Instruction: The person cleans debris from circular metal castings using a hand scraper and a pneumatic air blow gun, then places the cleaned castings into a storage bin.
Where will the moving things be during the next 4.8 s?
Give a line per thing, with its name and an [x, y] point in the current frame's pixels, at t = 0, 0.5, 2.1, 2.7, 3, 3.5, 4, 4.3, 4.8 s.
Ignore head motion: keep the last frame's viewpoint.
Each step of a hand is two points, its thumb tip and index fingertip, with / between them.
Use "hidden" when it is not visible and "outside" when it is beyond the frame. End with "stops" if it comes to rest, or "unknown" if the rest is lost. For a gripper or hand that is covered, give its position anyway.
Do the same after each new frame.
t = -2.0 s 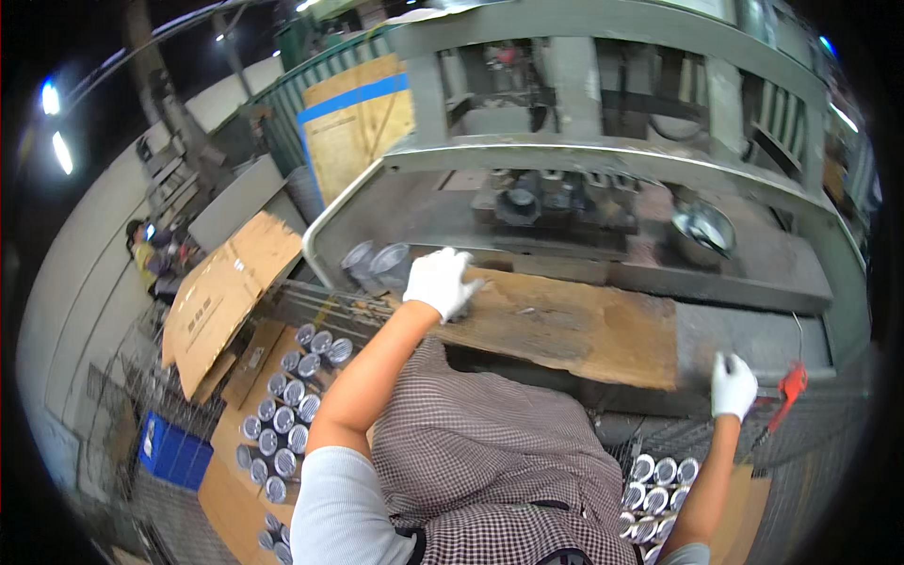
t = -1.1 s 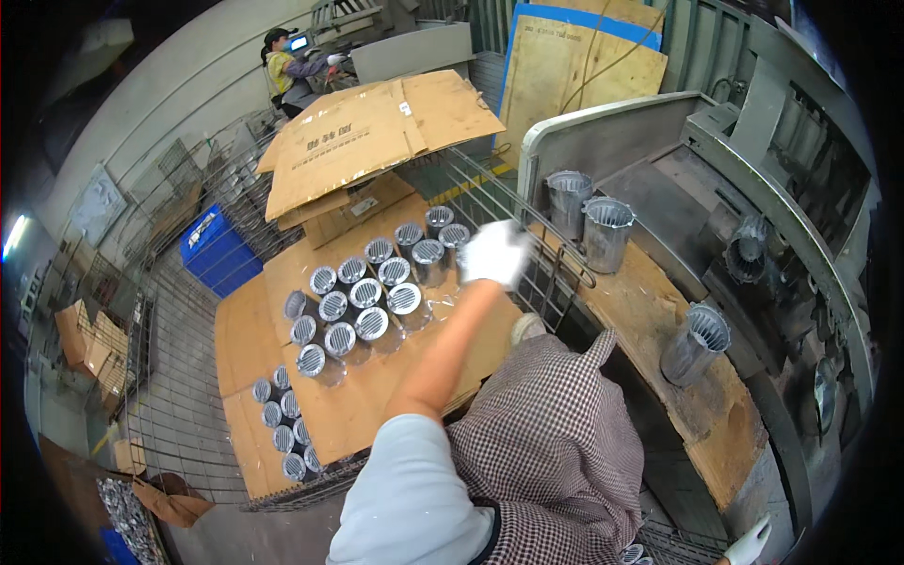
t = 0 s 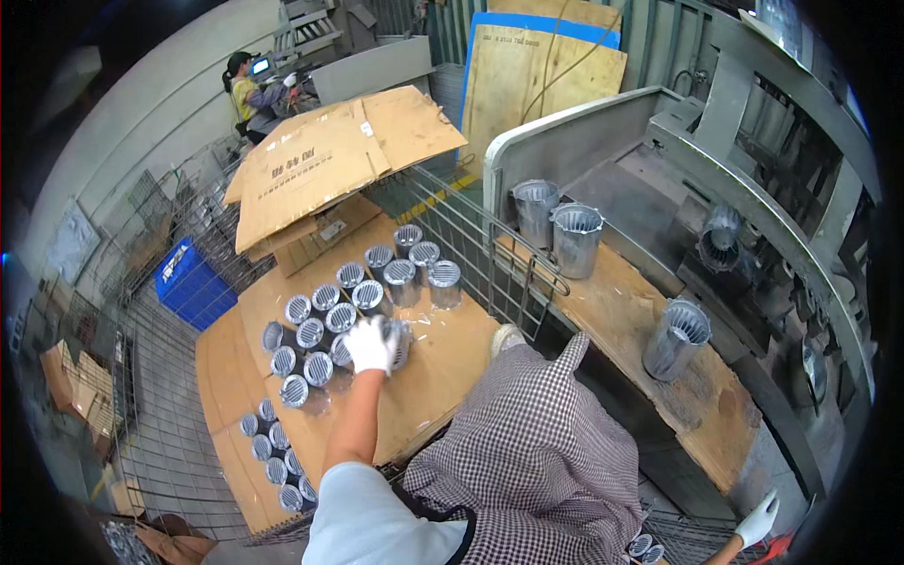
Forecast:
ribbed cylindrical metal casting: [675, 340] [675, 340] [675, 340] [675, 340] [675, 340] [675, 340] [649, 311] [642, 319] [622, 309]
ribbed cylindrical metal casting: [391, 342] [401, 357] [425, 381] [435, 342] [570, 261] [610, 265] [603, 275] stops
ribbed cylindrical metal casting: [349, 350] [359, 365] hidden [396, 402] hidden hidden hidden hidden hidden
left hand: [398, 332]/[382, 324] [405, 361]/[385, 354] [406, 390]/[400, 381] [437, 353]/[425, 343] [568, 277]/[551, 263] [645, 295]/[663, 271] [653, 337]/[652, 317] [683, 339]/[687, 319] [662, 410]/[662, 383]
right hand: [774, 493]/[778, 500] [775, 490]/[779, 496] [771, 496]/[775, 504] [765, 492]/[760, 500] [765, 494]/[759, 503] [762, 494]/[756, 504] [761, 493]/[752, 508] [761, 493]/[752, 508] [763, 495]/[768, 494]

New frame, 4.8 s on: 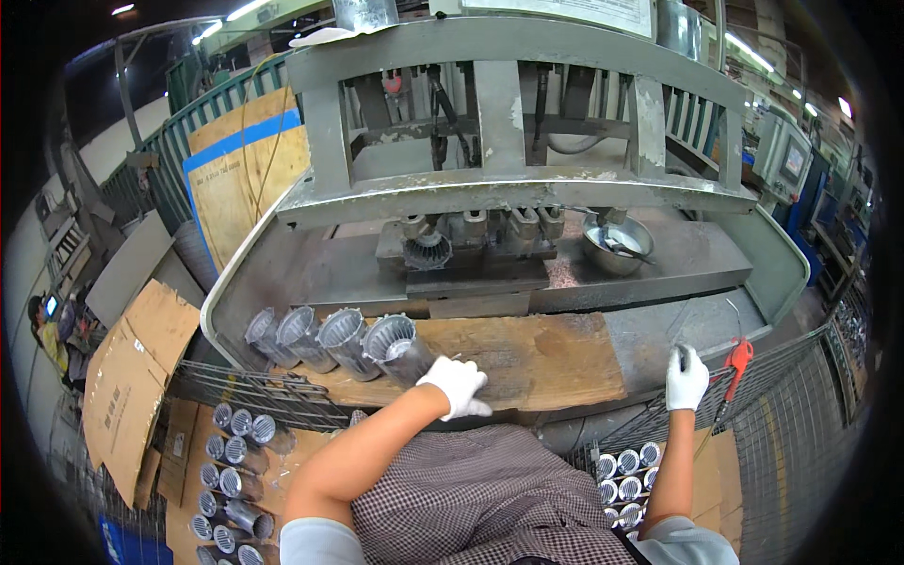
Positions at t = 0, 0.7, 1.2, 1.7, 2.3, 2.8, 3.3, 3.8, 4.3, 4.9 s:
ribbed cylindrical metal casting: [400, 350] [400, 350] [400, 350] [400, 350] [400, 350] [400, 350] [400, 350] [400, 350] [416, 335] [380, 257]
ribbed cylindrical metal casting: hidden [524, 233] [524, 233] [524, 233] [517, 245] [497, 350] [490, 367] stops
ribbed cylindrical metal casting: [427, 247] [427, 247] [427, 247] [427, 247] [427, 247] [418, 255] [465, 256] [474, 247] [479, 238] [479, 238]
left hand: [494, 400]/[478, 379] [497, 393]/[490, 368] [501, 389]/[491, 367] [493, 407]/[486, 383] [501, 390]/[496, 366] [447, 266]/[419, 265] [465, 265]/[456, 255] [441, 307]/[407, 308] [392, 309]/[396, 312] [407, 272]/[389, 264]
right hand: [675, 352]/[680, 345] [673, 352]/[679, 362] [673, 352]/[679, 365] [671, 354]/[676, 362] [513, 242]/[523, 233] [489, 356]/[491, 347] [491, 302]/[502, 299] [474, 279]/[489, 275] [535, 312]/[547, 308] [667, 363]/[672, 362]

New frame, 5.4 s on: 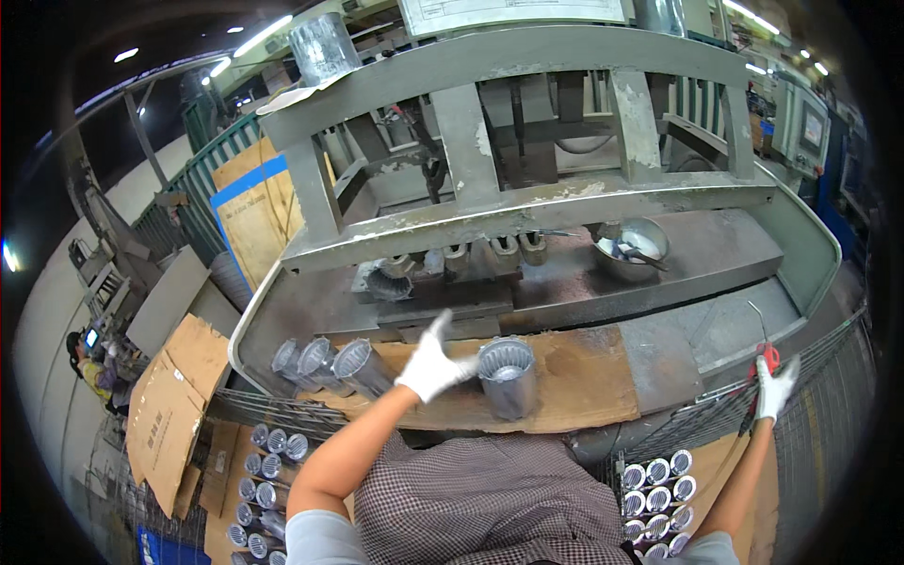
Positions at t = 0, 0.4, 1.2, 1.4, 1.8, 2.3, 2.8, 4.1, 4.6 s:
ribbed cylindrical metal casting: [507, 377] [537, 364] [504, 380] [506, 380] [513, 381] [485, 366] [488, 372] [496, 381] [503, 381]
red air blow gun: [770, 362] [760, 359] [539, 426] [556, 418] [548, 425] [713, 335] [759, 363] [749, 372] [749, 372]
left hand: [477, 361]/[444, 313] [546, 392]/[530, 327] [507, 417]/[493, 380] [508, 418]/[493, 381] [512, 419]/[498, 382] [498, 398]/[467, 372] [487, 378]/[459, 331] [528, 377]/[519, 340] [525, 377]/[513, 346]
right hand: [763, 360]/[797, 352] [746, 364]/[763, 345] [518, 445]/[532, 415] [535, 439]/[551, 409] [529, 444]/[543, 414] [693, 351]/[707, 342] [714, 368]/[728, 354] [590, 270]/[586, 266] [522, 235]/[538, 242]

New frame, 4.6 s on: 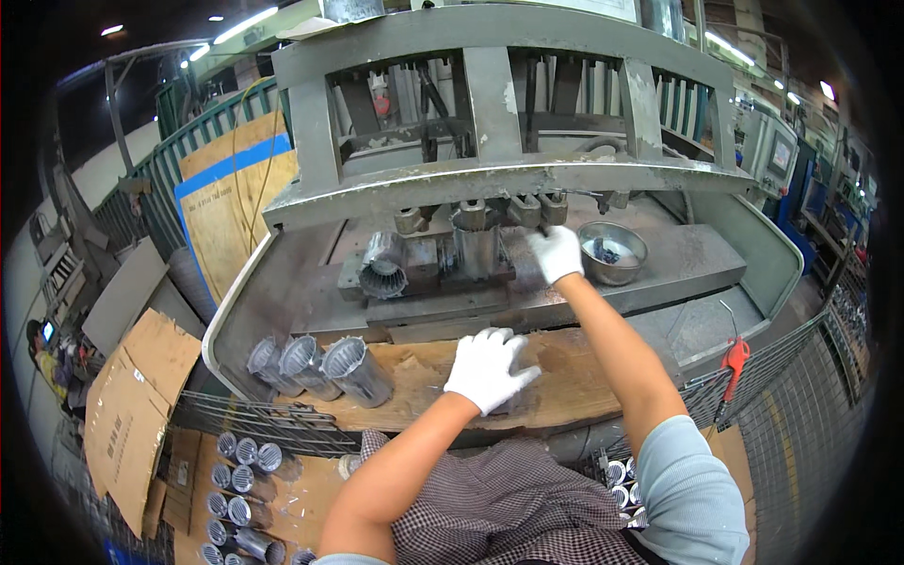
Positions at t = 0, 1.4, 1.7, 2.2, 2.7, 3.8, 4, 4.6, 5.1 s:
ribbed cylindrical metal casting: [497, 381] [556, 406] [623, 448] [727, 526] [705, 497] [670, 456] [671, 453] [669, 461] [710, 420]
left hand: [531, 373]/[516, 342] [544, 444]/[556, 394] [535, 448]/[534, 376] [508, 420]/[532, 389] [676, 392]/[669, 369] [680, 388]/[691, 376] [678, 392]/[687, 379] [679, 391]/[690, 378] [699, 395]/[696, 381]
right hand: [522, 233]/[535, 242] [605, 383]/[559, 381] [664, 437]/[632, 432] [724, 526]/[739, 528] [695, 499]/[715, 496] [659, 456]/[681, 455] [660, 455]/[681, 453] [666, 458]/[681, 458] [737, 405]/[743, 404]

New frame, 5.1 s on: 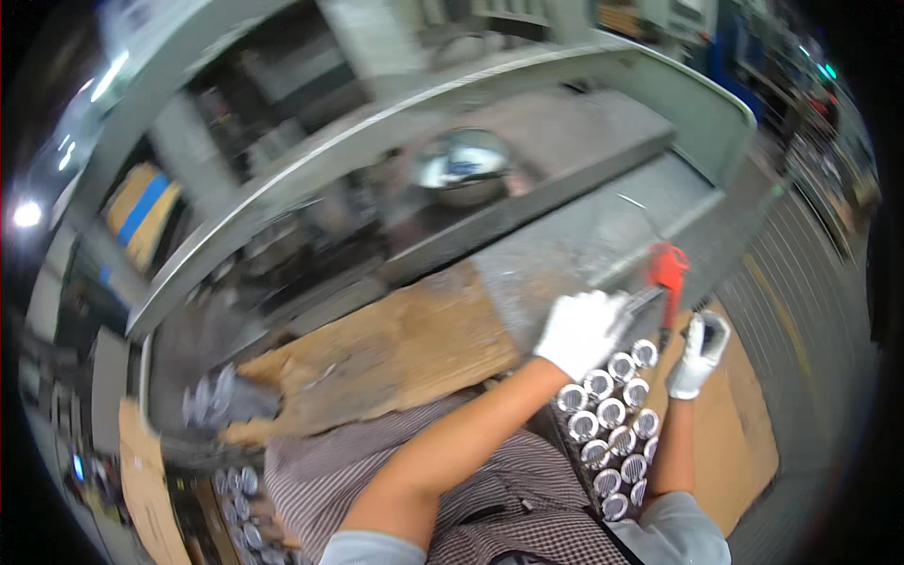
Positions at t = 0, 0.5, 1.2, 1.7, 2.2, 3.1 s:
left hand: [622, 324]/[616, 303] [401, 375]/[395, 358] [392, 388]/[376, 366] [393, 387]/[381, 362] unknown
right hand: [689, 320]/[697, 317] [577, 276]/[596, 290] [589, 269]/[599, 270] [593, 267]/[602, 269] [590, 269]/[600, 273] [587, 272]/[597, 276]

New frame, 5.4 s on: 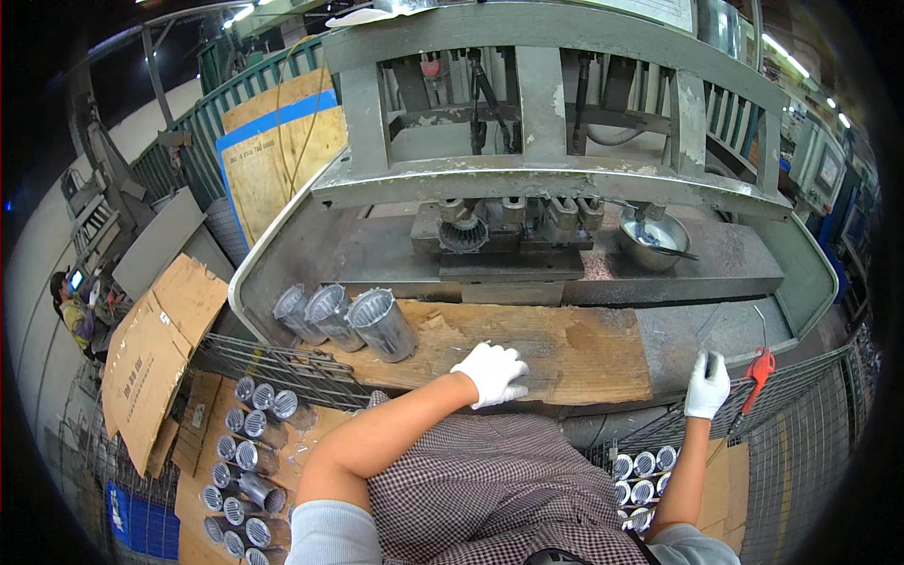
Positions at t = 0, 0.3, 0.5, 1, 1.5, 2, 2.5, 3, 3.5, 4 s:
ribbed cylindrical metal casting: [463, 230] [463, 230] [463, 230] [463, 230] [463, 230] [463, 230] [463, 230] [463, 230] [439, 229] [460, 221]
ribbed cylindrical metal casting: hidden hidden hidden hidden hidden [560, 220] [560, 220] [561, 215] [526, 335] [513, 355]
left hand: [524, 393]/[521, 371] [524, 393]/[520, 371] [524, 393]/[520, 371] [524, 393]/[521, 371] [523, 393]/[519, 372] [524, 393]/[520, 372] [522, 394]/[519, 373] [529, 379]/[532, 353] [479, 256]/[450, 249] [470, 233]/[457, 234]
right hand: [703, 354]/[706, 358] [702, 356]/[706, 358] [701, 355]/[705, 359] [700, 356]/[703, 362] [700, 356]/[703, 362] [699, 358]/[702, 361] [688, 351]/[695, 348] [551, 208]/[565, 203] [514, 331]/[528, 328] [541, 319]/[553, 307]

